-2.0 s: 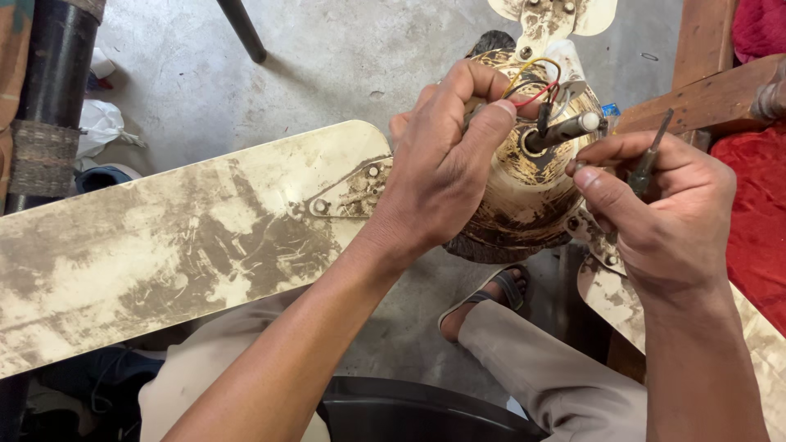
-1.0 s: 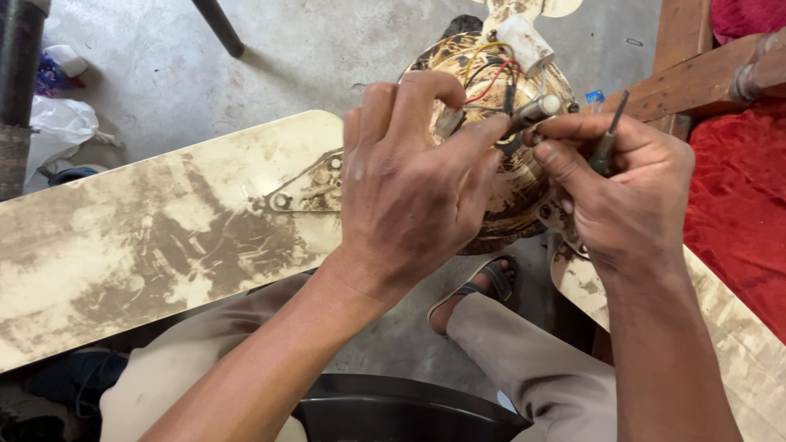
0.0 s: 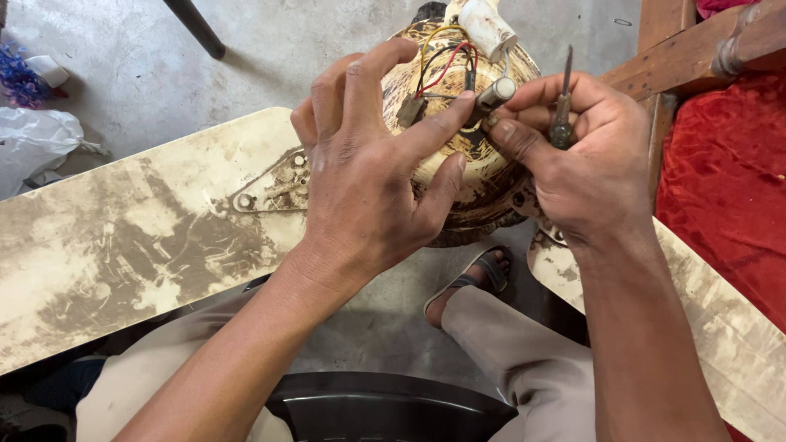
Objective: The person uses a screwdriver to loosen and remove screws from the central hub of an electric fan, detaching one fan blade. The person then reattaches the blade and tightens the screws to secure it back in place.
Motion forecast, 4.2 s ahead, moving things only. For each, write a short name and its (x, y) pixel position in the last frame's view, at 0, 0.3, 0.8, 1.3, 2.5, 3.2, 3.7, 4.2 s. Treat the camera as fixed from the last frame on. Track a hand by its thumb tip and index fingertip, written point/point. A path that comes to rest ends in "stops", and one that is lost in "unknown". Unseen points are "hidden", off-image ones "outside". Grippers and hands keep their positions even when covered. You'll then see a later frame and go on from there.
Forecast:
green-handled screwdriver: (562, 108) (562, 106) (554, 113) (548, 122) (554, 110) (549, 118) (538, 116) (554, 113)
right hand: (497, 125)/(511, 101) (494, 123)/(504, 106) (496, 122)/(500, 117) (497, 122)/(499, 124) (500, 109)/(501, 114) (499, 124)/(499, 119) (504, 106)/(496, 133) (507, 109)/(509, 120)

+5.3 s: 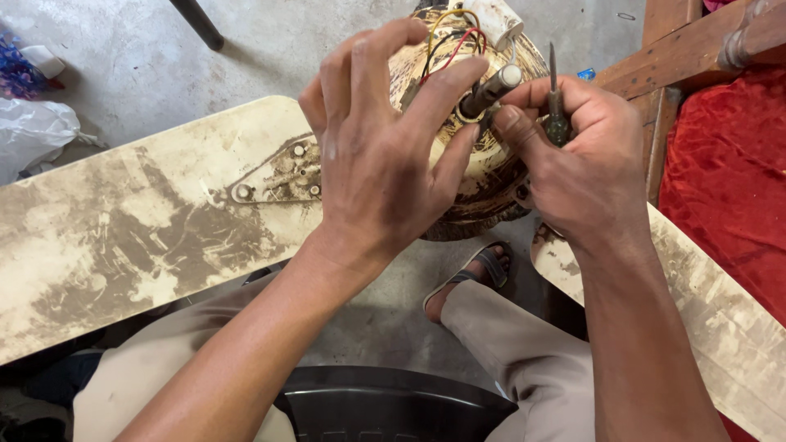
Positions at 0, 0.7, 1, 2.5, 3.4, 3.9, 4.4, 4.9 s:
green-handled screwdriver: (555, 103) (549, 102) (566, 135) (548, 135) (548, 127) (554, 134) (547, 131) (553, 137)
left hand: (469, 131)/(478, 62) (482, 118)/(478, 68) stops
right hand: (497, 110)/(502, 113) (513, 116)/(503, 108) (548, 155)/(557, 101) (535, 133)/(545, 125) (518, 124)/(537, 117) (517, 142)/(538, 118) (527, 128)/(541, 128) (534, 133)/(545, 119)

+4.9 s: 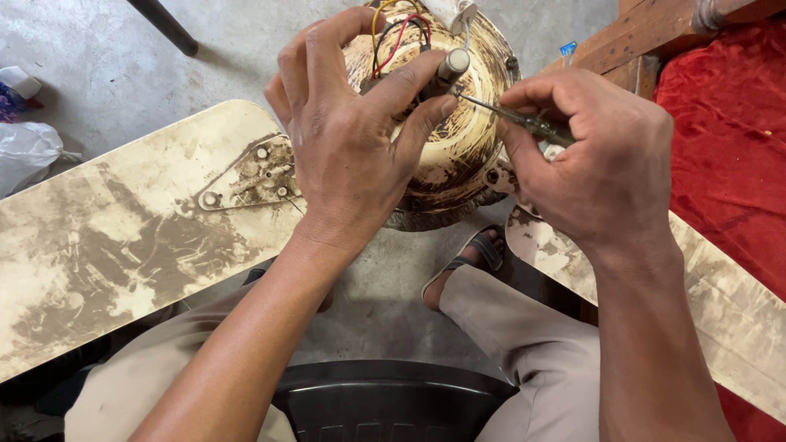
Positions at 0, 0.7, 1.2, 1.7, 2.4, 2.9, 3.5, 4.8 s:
right hand: (499, 116)/(508, 100) (505, 136)/(512, 107) (492, 123)/(514, 104) (496, 117)/(507, 110) (481, 116)/(503, 99) (494, 124)/(515, 106) (487, 118)/(516, 101) (482, 116)/(505, 104)

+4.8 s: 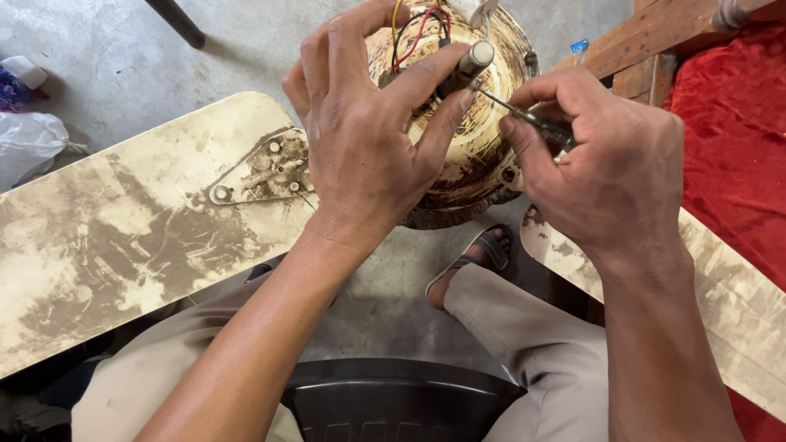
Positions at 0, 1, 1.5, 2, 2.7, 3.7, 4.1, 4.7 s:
green-handled screwdriver: (528, 118) (526, 110) (521, 110) (549, 119) (543, 116) (539, 109) stops
right hand: (498, 111)/(522, 99) (506, 105)/(518, 107) (501, 100)/(512, 101) (539, 114)/(548, 95) (520, 119)/(540, 110) (514, 113)/(532, 102) stops

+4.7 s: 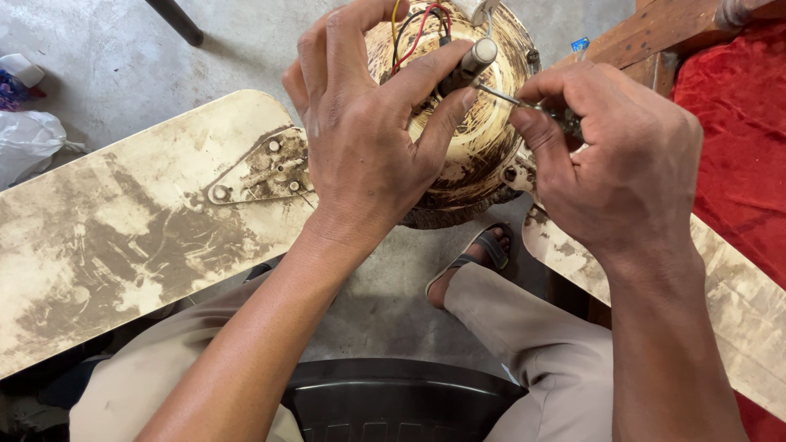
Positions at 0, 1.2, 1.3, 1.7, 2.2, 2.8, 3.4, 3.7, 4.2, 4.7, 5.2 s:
green-handled screwdriver: (536, 109) (523, 117) (524, 117) (522, 122) (543, 114) (542, 113) (541, 116) (541, 117) (528, 113) (516, 124) (523, 113)
right hand: (508, 111)/(534, 101) (509, 109)/(514, 112) (510, 110)/(513, 112) (512, 119)/(514, 118) (518, 121)/(531, 95) (521, 119)/(524, 96) (517, 116)/(523, 94) (517, 118)/(526, 99) (517, 104)/(524, 100) (510, 116)/(507, 114) (506, 102)/(516, 104)

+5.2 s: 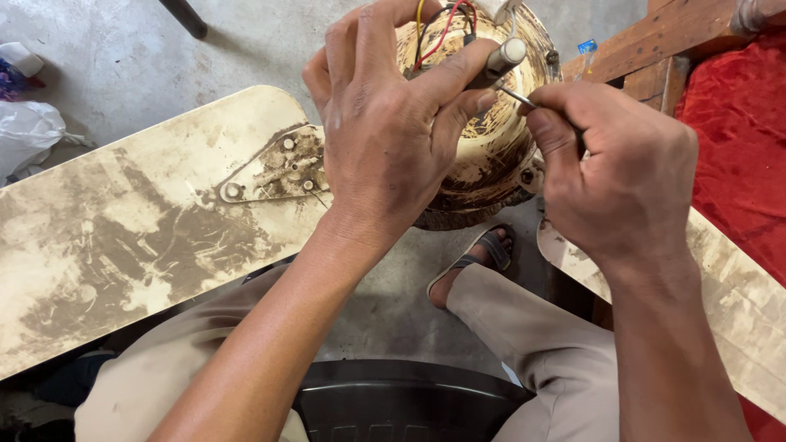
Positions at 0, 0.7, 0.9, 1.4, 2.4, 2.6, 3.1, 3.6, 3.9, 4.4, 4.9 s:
green-handled screwdriver: (540, 112) (535, 119) (568, 101) (606, 51) (574, 62) (587, 61) (586, 61) (597, 19) (573, 35) (590, 54) (486, 91)
white capacitor with coloured wires: (497, 6) (497, 6) (497, 6) (497, 6) outside (540, 22) (556, 64) (556, 64) (556, 64) (556, 64) hidden
worn cream ceiling fan: (472, 102) (472, 102) (472, 102) (472, 102) (472, 102) (472, 102) (472, 102) (472, 102) (472, 102) (432, 92) (432, 88)
left hand: (494, 103)/(487, 48) (489, 102)/(487, 49) (491, 100)/(489, 47) (318, 61)/(300, 26) (478, 13)/(465, 5) (455, 46)/(467, 17) (304, 65)/(285, 22) (374, 70)/(350, 18) (400, 80)/(391, 71) (314, 52)/(290, 75) (309, 41)/(284, 121)
right hand: (524, 100)/(533, 102) (529, 114)/(529, 116) (543, 82)/(546, 89) (596, 66)/(606, 24) (565, 81)/(574, 40) (580, 71)/(585, 41) (584, 69)/(591, 31) (603, 69)/(610, 2) (580, 55)/(590, 19) (589, 63)/(599, 36) (475, 117)/(500, 84)

